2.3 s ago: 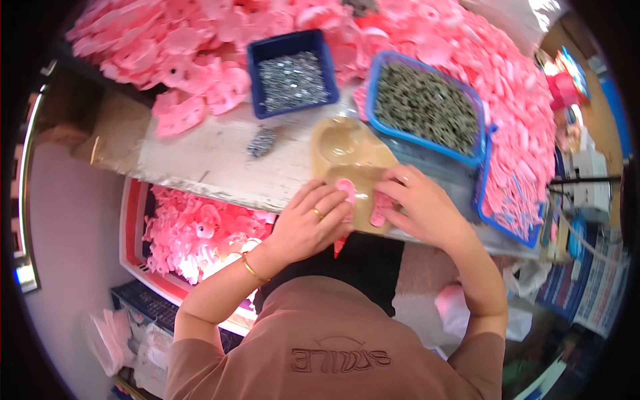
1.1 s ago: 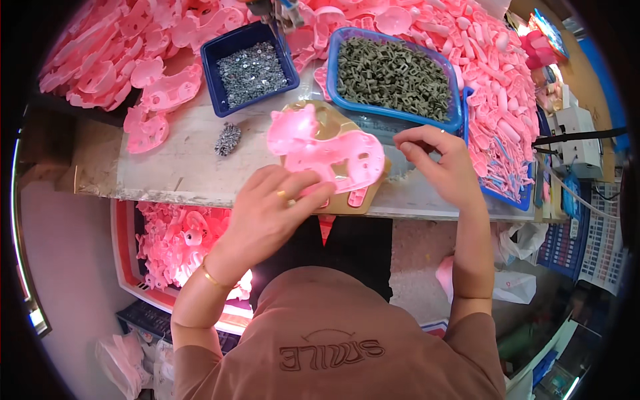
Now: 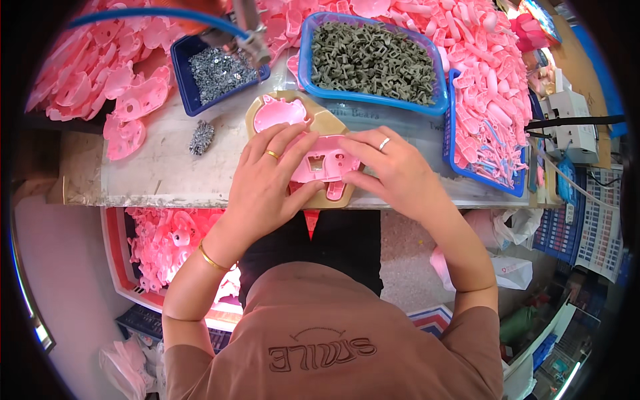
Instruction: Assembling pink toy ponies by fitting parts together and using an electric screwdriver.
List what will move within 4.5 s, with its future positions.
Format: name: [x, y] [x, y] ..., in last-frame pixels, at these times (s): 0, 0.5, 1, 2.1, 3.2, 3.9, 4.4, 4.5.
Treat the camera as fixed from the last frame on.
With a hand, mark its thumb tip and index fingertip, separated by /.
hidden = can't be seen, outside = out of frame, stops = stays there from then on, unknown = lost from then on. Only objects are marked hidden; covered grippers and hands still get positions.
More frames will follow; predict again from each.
pink pony body shell: [308, 155] [308, 152] [309, 153] [299, 143] stops
small grey plastic connector: hidden hidden hidden [330, 162] [318, 163] [317, 175] stops
left hand: [314, 182]/[314, 136] [312, 181]/[313, 134] [313, 181]/[309, 138] [314, 156]/[316, 150] [315, 157]/[312, 163] [312, 159]/[309, 166] stops
right hand: [348, 179]/[341, 144] [346, 176]/[341, 152] [398, 62]/[399, 52] [493, 134]/[496, 130] [333, 178]/[345, 163] [328, 182]/[355, 182] [333, 183]/[366, 186] [333, 186]/[363, 186]

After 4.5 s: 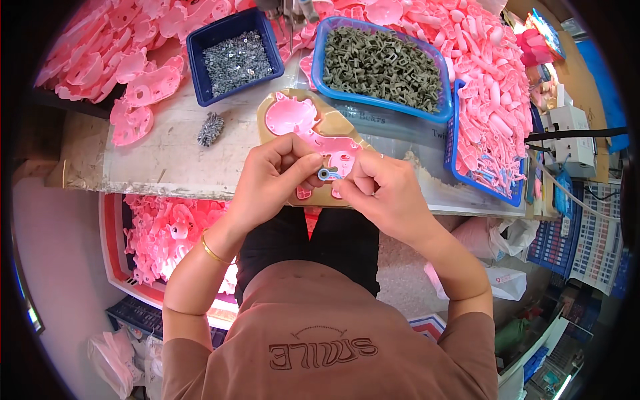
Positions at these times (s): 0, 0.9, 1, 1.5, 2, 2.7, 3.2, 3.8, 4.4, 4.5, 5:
small grey plastic connector: [324, 174] [300, 155] [301, 154] hidden hidden hidden hidden [303, 158] stops
thin blue plastic link: [334, 174] [324, 164] [323, 164] [319, 159] stops
left hand: [316, 155]/[313, 164] [293, 174]/[291, 159] [299, 181]/[297, 161] [303, 191]/[302, 162] [305, 190]/[301, 161] [311, 189]/[305, 164] [312, 192]/[306, 164] [288, 161]/[282, 140] [246, 81]/[242, 75] [249, 77]/[242, 72] [276, 120]/[271, 111]
right hand: [338, 184]/[368, 185] [312, 163]/[315, 155] [313, 163]/[316, 155] [338, 169]/[344, 160] [340, 162]/[347, 158] outside outside outside [213, 26]/outside [220, 34]/outside [263, 33]/outside

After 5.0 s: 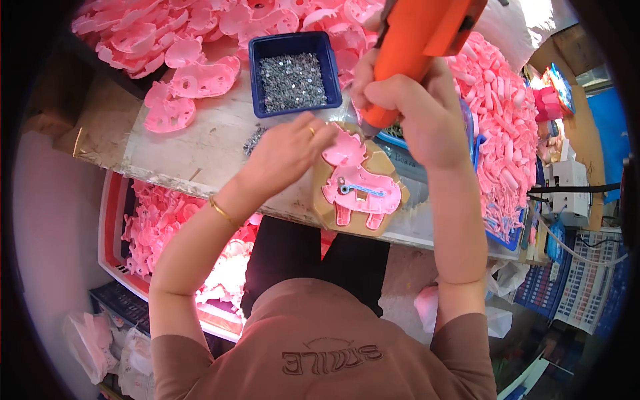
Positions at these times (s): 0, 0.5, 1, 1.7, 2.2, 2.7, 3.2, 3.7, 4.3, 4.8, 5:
pink pony body shell: [356, 180] [356, 180] [356, 180] [356, 180] [356, 180] [356, 180] [356, 180] [356, 180] [356, 180] [363, 183] [376, 205]
pink pony front leg: [343, 215] [343, 215] [343, 215] [343, 215] [343, 215] [343, 215] [343, 215] [343, 215] [343, 215] [331, 237] [325, 246]
pink pony hind leg: [375, 220] [375, 220] [375, 220] [375, 220] [375, 220] [375, 220] [375, 220] [375, 220] [375, 220] [375, 220] [371, 254]
thin blue plastic link: [364, 190] [364, 190] [364, 190] [364, 190] [364, 190] [364, 190] [364, 190] [364, 190] [364, 190] [364, 190] [365, 215]
orange electric screwdriver: [418, 45] [414, 79] [464, 124] [456, 122] [327, 34] [331, 20] [335, 6] outside stops
black and silver screwdriver with blue hose: [504, 20] [504, 20] [504, 20] [504, 20] [504, 20] [433, 44] [469, 125] [446, 142] [403, 139] [498, 81] [501, 53]
left hand: [324, 147]/[322, 137] [348, 186]/[342, 174] [360, 217]/[365, 196] [357, 211]/[365, 193] [346, 219]/[357, 195] [344, 219]/[353, 195] [359, 190]/[360, 174] [356, 200]/[355, 182] [343, 208]/[337, 170] [342, 216]/[344, 200] [326, 238]/[326, 225]
right hand: [370, 80]/[363, 31] [349, 119]/[348, 78] [405, 148]/[412, 120] [404, 146]/[410, 132] [346, 99]/[373, 25] unknown

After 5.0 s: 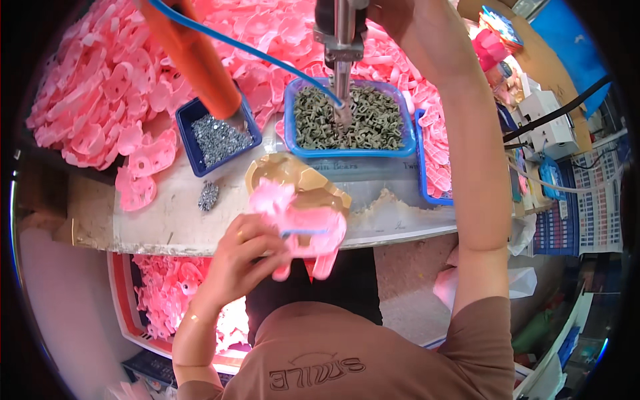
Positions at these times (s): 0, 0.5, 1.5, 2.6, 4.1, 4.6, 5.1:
pink pony body shell: [135, 188] [135, 188] [135, 188] [135, 188] [196, 201] [288, 198] [297, 205]
pink pony hind leg: hidden hidden [360, 213] [318, 219] [324, 232] stops
black and silver screwdriver with blue hose: [342, 25] [270, 11] stops
left hand: [284, 261]/[279, 250] [162, 330]/[146, 311] [334, 241]/[354, 227] [293, 254]/[301, 235] [161, 225]/[169, 213] [313, 236]/[316, 220] [305, 230]/[291, 186]
right hand: outside [366, 69]/[368, 64] [352, 193]/[354, 209] [318, 218]/[319, 197] [343, 214]/[341, 209] [353, 207]/[353, 203] [335, 222]/[328, 191]

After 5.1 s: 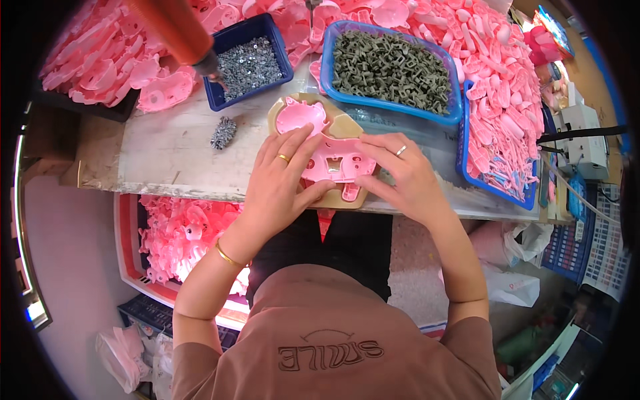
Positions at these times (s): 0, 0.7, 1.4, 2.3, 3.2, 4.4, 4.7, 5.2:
small grey plastic connector: hidden hidden hidden hidden hidden [339, 143] [337, 153] [352, 160]
left hand: [326, 184]/[318, 133] [325, 184]/[318, 133] [325, 187]/[319, 128] [322, 188]/[320, 134] [334, 184]/[337, 151] [333, 144]/[331, 136] [331, 144]/[332, 144] [341, 143]/[342, 150]
right hand: [362, 180]/[359, 144] [361, 182]/[358, 149] [360, 182]/[359, 147] [362, 187]/[364, 163] [397, 78]/[403, 76] [491, 144]/[494, 132] [518, 135]/[517, 130] [434, 143]/[438, 135]

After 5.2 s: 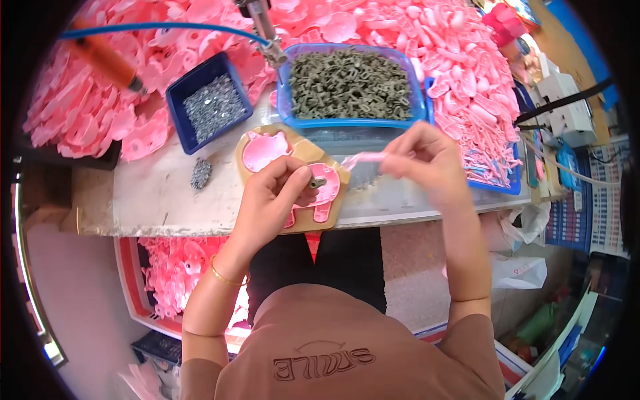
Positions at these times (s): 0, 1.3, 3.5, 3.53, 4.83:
small grey plastic connector: [316, 183] [279, 188] [273, 190] stops
thin pink plastic link: [366, 158] [295, 188] [301, 186] stops
orange electric screwdriver: [105, 58] [105, 58] [105, 58] [105, 58] [210, 47]
left hand: [302, 169]/[306, 175] [253, 176]/[257, 176] [234, 166]/[232, 157] [224, 156]/[223, 149] [271, 167]/[264, 153]
right hand: [393, 151]/[397, 141] [296, 193]/[292, 181] [137, 88]/[147, 27] [118, 61]/[140, 11] [177, 113]/[187, 88]

